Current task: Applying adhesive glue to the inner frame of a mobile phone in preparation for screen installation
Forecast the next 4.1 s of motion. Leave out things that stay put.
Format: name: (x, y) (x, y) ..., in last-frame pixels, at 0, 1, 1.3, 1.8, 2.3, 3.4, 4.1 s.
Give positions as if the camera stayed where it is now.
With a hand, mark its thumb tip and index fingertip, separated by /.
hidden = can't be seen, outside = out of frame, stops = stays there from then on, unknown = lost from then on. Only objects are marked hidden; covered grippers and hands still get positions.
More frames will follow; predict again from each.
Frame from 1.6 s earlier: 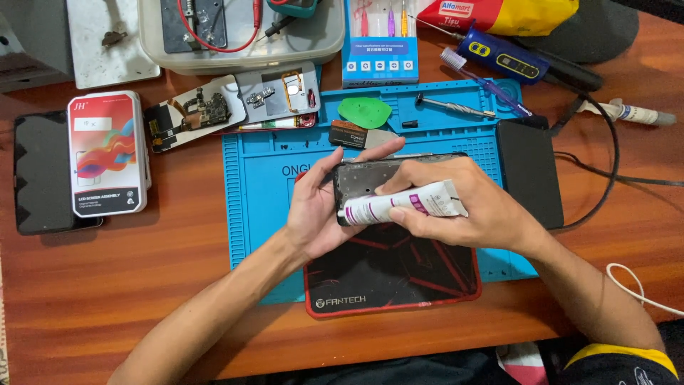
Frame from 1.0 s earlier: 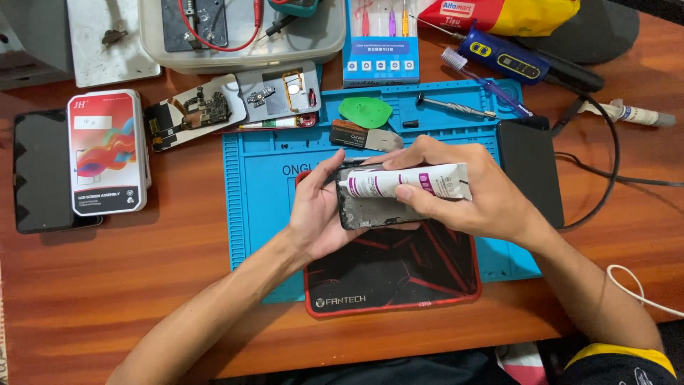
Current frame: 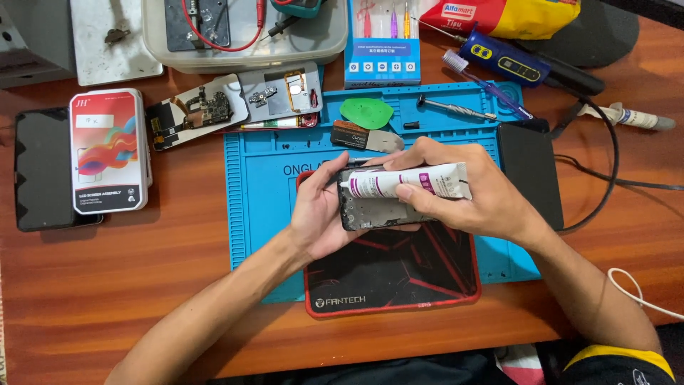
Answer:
black and silver phone frame: (401, 198) (401, 198) (401, 198) (401, 197) (401, 198) (391, 188) (373, 200)
white and purple glue tube: (407, 183) (407, 181) (408, 181) (408, 180) (408, 180) (525, 102) (429, 150)
left hand: (347, 153)/(392, 163) (348, 153)/(391, 162) (348, 153)/(389, 166) (347, 155)/(390, 171) (347, 155)/(392, 168) (335, 173)/(384, 149) (347, 152)/(404, 166)
right hand: (400, 194)/(388, 171) (401, 191)/(384, 168) (400, 190)/(387, 170) (401, 191)/(390, 174) (401, 189)/(385, 168) (520, 100)/(524, 78) (420, 155)/(416, 133)

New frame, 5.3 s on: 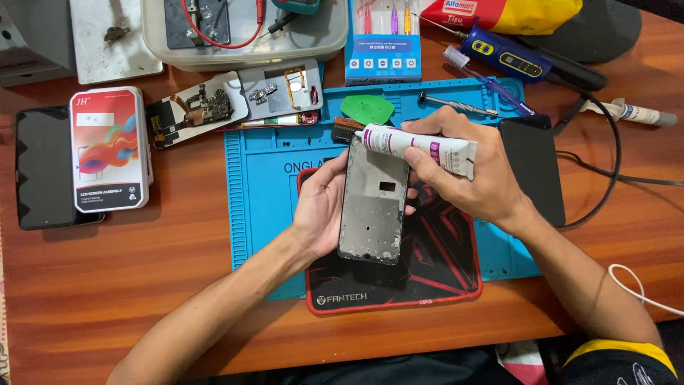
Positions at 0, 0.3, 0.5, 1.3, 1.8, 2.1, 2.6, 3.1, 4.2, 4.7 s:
white and purple glue tube: (418, 148) (416, 149) (417, 149) (417, 150) (417, 152) (418, 152) (417, 155) (417, 155) (416, 160) (416, 162)

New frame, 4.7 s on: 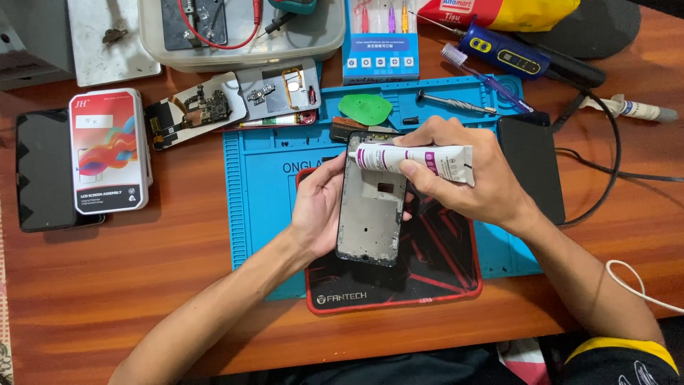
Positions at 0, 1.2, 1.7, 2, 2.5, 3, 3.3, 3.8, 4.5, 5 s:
white and purple glue tube: (413, 160) (411, 165) (412, 166) (411, 165) (411, 170) (411, 170) (411, 171) (410, 173) (409, 177) (409, 179)
right hand: (406, 166)/(402, 147) (405, 173)/(399, 153) (405, 176)/(399, 154) (405, 174)/(399, 152) (404, 177)/(397, 158) (402, 178)/(393, 157) (402, 180)/(395, 159) (402, 181)/(395, 161) (400, 186)/(391, 169) (398, 188)/(389, 171)

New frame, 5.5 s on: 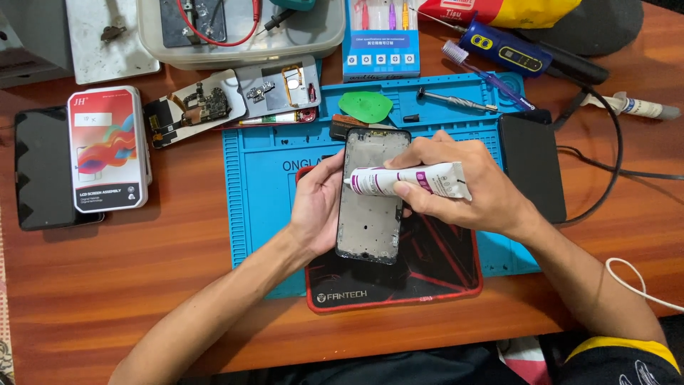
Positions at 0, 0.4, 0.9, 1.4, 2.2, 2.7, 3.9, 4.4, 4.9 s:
white and purple glue tube: (408, 181) (407, 184) (406, 187) (409, 185) (405, 189) (404, 190) (403, 191) (402, 193) (400, 201)
right hand: (397, 192)/(387, 173) (397, 195)/(387, 176) (395, 199)/(386, 181) (396, 197)/(391, 180) (392, 200)/(387, 184) (392, 202)/(385, 185) (391, 203)/(384, 186) (390, 204)/(383, 189) (388, 212)/(383, 201)

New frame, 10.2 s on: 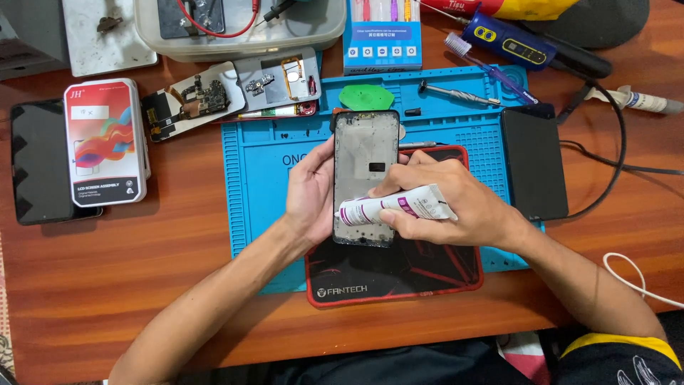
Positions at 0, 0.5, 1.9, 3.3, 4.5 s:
black and silver phone frame: (366, 179) (362, 173) (362, 180) (362, 181) (351, 166)
white and purple glue tube: (394, 206) (394, 204) (370, 210) (371, 209) (385, 190)
left hand: (335, 139)/(378, 133) (332, 135)/(381, 131) (350, 143)/(372, 152) (351, 141)/(373, 157) (331, 136)/(359, 139)
right hand: (383, 218)/(373, 203) (383, 218)/(375, 201) (364, 225)/(352, 208) (365, 224)/(353, 206) (372, 201)/(371, 185)

